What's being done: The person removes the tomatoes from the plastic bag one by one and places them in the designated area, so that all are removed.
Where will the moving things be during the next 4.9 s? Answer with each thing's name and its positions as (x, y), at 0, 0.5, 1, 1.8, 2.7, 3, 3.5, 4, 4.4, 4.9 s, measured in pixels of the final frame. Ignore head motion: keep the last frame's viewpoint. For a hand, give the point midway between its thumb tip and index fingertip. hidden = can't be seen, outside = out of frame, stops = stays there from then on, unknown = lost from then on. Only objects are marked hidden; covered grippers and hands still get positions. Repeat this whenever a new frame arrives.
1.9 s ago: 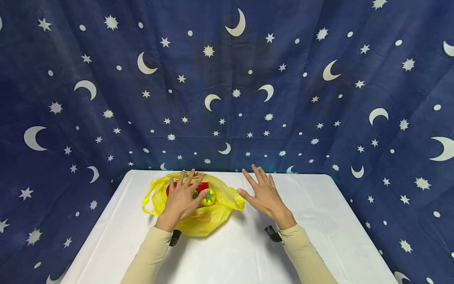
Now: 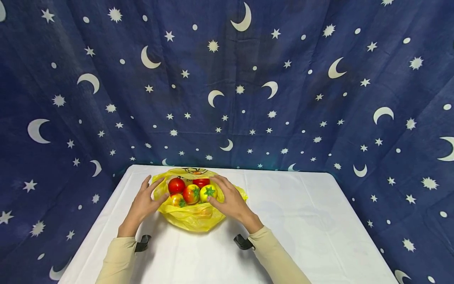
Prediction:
yellow-red tomato with green stem: (208, 193) (208, 193) (208, 193) (208, 193) (208, 193) (208, 191) (208, 189) (212, 185) (223, 182) (237, 182)
left hand: (166, 188) (164, 191) (164, 194) (165, 199) stops
right hand: (209, 189) (204, 190) (206, 191) (206, 193) (207, 193) (207, 191) (207, 188) (212, 184) (223, 180) (237, 180)

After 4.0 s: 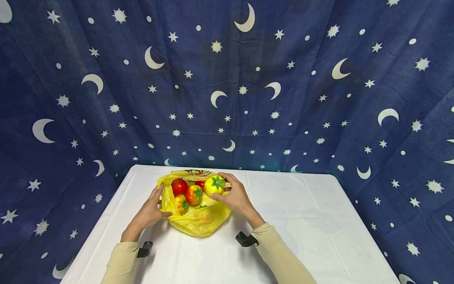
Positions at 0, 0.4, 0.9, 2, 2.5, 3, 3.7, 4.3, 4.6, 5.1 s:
yellow-red tomato with green stem: (214, 186) (225, 183) (239, 183) (259, 183) (260, 182) stops
right hand: (215, 185) (225, 181) (239, 181) (260, 182) (262, 181) (261, 179) (262, 176) (265, 175) (268, 170) (265, 165)

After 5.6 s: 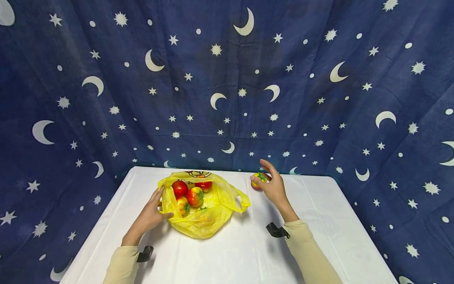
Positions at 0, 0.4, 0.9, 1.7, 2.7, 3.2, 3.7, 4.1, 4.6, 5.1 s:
right hand: (257, 169) (246, 176) (232, 181) (214, 192) (203, 204) (202, 209) (201, 217) (202, 222) (202, 223) (200, 219)

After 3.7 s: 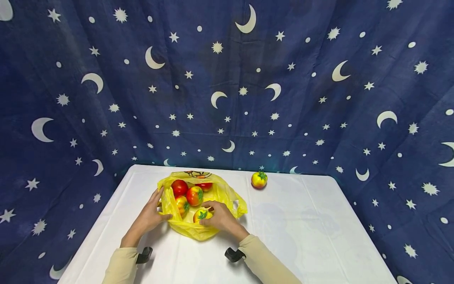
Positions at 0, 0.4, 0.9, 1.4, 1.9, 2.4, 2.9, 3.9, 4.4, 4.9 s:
yellow-red tomato with green stem: (202, 216) (203, 219) (204, 219) (204, 216) (204, 213) (207, 207) (208, 203) (214, 194) (226, 190) (237, 188)
right hand: (201, 216) (202, 221) (201, 222) (200, 218) (202, 214) (205, 208) (206, 203) (214, 194) (226, 190) (238, 188)

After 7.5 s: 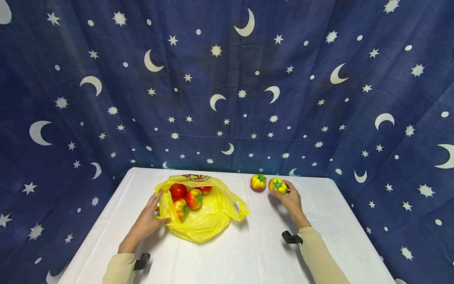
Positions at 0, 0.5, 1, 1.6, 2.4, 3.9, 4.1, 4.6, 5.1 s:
right hand: (280, 187) (283, 183) (281, 181) (280, 181) (283, 172) (260, 170) (252, 175) (230, 187) (215, 197)

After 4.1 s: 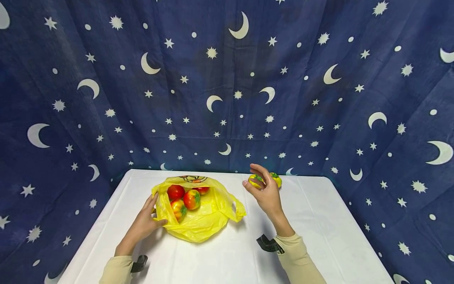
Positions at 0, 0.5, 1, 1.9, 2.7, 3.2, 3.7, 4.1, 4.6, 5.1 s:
right hand: (248, 174) (227, 186) (213, 197) (202, 199) (198, 197) (195, 197) (194, 200) (194, 201) (195, 203) (192, 200)

